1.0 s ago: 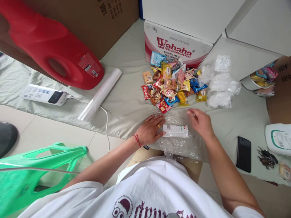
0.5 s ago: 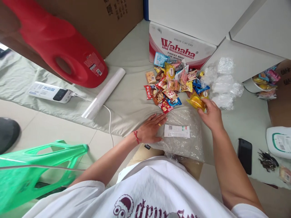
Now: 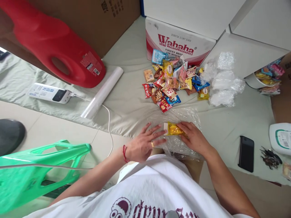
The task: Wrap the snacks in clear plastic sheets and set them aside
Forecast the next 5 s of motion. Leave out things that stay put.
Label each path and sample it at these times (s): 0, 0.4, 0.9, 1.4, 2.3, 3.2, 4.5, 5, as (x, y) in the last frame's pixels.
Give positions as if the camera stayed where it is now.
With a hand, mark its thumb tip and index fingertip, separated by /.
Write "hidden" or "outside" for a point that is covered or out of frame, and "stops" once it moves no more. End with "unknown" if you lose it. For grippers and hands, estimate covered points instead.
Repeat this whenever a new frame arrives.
yellow snack packet: (176, 129) (177, 129) (177, 129) (178, 129) (176, 127) (175, 129) (182, 128) (182, 129)
white snack packet: (174, 130) (174, 130) (174, 130) (178, 130) hidden (174, 129) (180, 129) (180, 129)
clear plastic sheet: (182, 133) (182, 131) (180, 127) (181, 123) (174, 126) (171, 131) (187, 130) (189, 132)
left hand: (152, 148)/(167, 141) (166, 149)/(165, 150) (155, 123)/(154, 121) (170, 139)/(180, 135) (172, 137)/(181, 135) (151, 144)/(156, 146) (177, 135)/(183, 127) (178, 136)/(184, 128)
right hand: (180, 135)/(174, 125) (182, 161)/(183, 141) (196, 125)/(194, 125) (188, 111)/(185, 105) (183, 137)/(179, 140) (181, 138)/(179, 142) (197, 127)/(191, 127) (195, 130)/(197, 134)

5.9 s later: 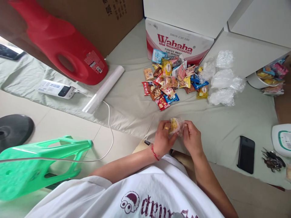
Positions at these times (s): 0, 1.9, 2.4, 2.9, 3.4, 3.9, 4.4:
yellow snack packet: (175, 126) hidden (259, 88) stops
clear plastic sheet: (177, 127) hidden (259, 88) stops
clear plastic sheet: (222, 97) (222, 97) (222, 97) (190, 109) (187, 102) (188, 112) (191, 117)
left hand: (176, 132)/(175, 126) (143, 123)/(147, 119) (144, 123)/(147, 120) (187, 108)/(182, 96) (180, 96)/(179, 98) (187, 105)/(182, 102) (187, 115)/(182, 115)

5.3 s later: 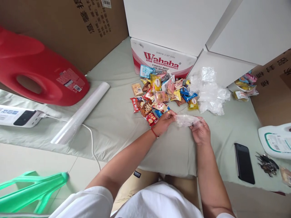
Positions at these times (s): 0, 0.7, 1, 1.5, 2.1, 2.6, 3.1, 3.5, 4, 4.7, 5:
clear plastic sheet: (186, 121) (186, 116) (184, 115) (192, 123) (186, 125) (178, 130) (180, 129) (185, 131) (190, 140) (194, 147) (189, 144)
left hand: (179, 117)/(175, 118) (179, 121)/(174, 109) (178, 122)/(174, 112) (172, 119)/(171, 115) (172, 122)/(174, 121) (181, 123)/(177, 121) (176, 115)/(172, 115) (176, 115)/(171, 115) (171, 111)/(167, 112) (193, 143)/(200, 135) (182, 123)/(176, 128)
right hand: (195, 119)/(195, 119) (197, 118)/(198, 121) (197, 119)/(201, 114) (206, 138)/(206, 137) (194, 126)/(195, 118) (186, 126)/(183, 120) (190, 136)/(186, 134) (181, 130)/(179, 128) (198, 168)/(196, 167) (191, 174)/(185, 170) (204, 176)/(201, 172)

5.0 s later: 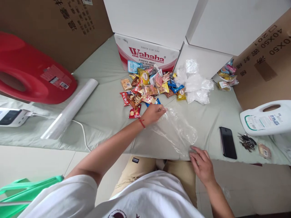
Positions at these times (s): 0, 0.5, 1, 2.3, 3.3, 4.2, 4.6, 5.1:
clear plastic sheet: (177, 130) (169, 136) (171, 136) (166, 133) stops
blue snack packet: (179, 88) (179, 88) (179, 88) (179, 88) (170, 124) (168, 128) stops
blue snack packet: (172, 84) (172, 84) (172, 84) (172, 84) (172, 84) (172, 84) (171, 84) (176, 106)
left hand: (169, 111)/(164, 116) (153, 114)/(152, 117) (164, 127)/(167, 124) (159, 121)/(160, 113) (158, 120)/(159, 113) stops
right hand: (193, 156)/(189, 153) (188, 120)/(190, 116) (190, 121)/(191, 111) (182, 89)/(179, 89) (165, 120)/(165, 123) (167, 123)/(165, 117) (172, 82)/(170, 83) (179, 104)/(179, 106)

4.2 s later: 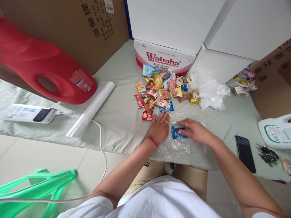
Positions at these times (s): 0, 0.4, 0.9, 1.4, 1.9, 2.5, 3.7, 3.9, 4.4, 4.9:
clear plastic sheet: (181, 137) (181, 137) (181, 137) (181, 137) (181, 137) (181, 137) (181, 137) (181, 137) (183, 137) (182, 130)
blue snack packet: (185, 88) (184, 88) (191, 111) (179, 131) (174, 131) (188, 122) (181, 131) stops
small crumpled clear plastic sheet: hidden hidden (196, 126) (186, 144) (189, 97) (177, 104) stops
left hand: (169, 123)/(170, 116) (169, 123)/(170, 116) (169, 123)/(170, 116) (172, 123)/(171, 117) (170, 121)/(170, 118) (170, 121)/(170, 118) (170, 122)/(171, 119) (169, 122)/(170, 119) (178, 168)/(179, 152) (165, 131)/(165, 133)
right hand: (180, 128)/(178, 121) (185, 86)/(183, 87) (195, 110)/(194, 111) (183, 132)/(191, 140) (202, 102)/(203, 96) (192, 122)/(189, 120) (187, 140)/(184, 129) (192, 154)/(188, 149) (193, 154)/(188, 152) (192, 132)/(189, 132)

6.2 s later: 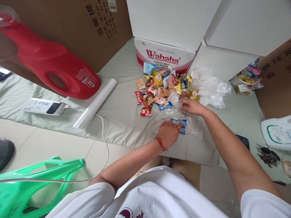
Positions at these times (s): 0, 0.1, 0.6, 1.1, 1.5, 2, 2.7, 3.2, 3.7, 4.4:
clear plastic sheet: (180, 122) (179, 122) (176, 126) (173, 128) (174, 127) (184, 129) (174, 122) (175, 121) (179, 123) hidden
blue snack packet: (179, 128) (179, 128) (177, 128) (176, 128) (174, 128) (176, 124) (172, 121) (174, 121) (179, 122) hidden
blue snack packet: (179, 124) (178, 124) (177, 125) (175, 126) (174, 126) (176, 122) (172, 120) (174, 120) (179, 122) hidden
left hand: (177, 129)/(180, 125) (177, 130)/(180, 124) (175, 131)/(176, 133) (159, 113)/(156, 112) (167, 129)/(164, 130) (177, 130)/(180, 127) (173, 130)/(176, 129) (174, 124)/(173, 119) (172, 131)/(176, 127) (196, 124)/(195, 123)
right hand: (180, 109)/(181, 109) (182, 110)/(183, 110) (183, 131)/(175, 126) (181, 131)/(173, 131) (180, 133)/(171, 131) (196, 119)/(194, 117) (175, 116)/(175, 120) (176, 120)/(177, 121) (184, 124)/(182, 121) unknown

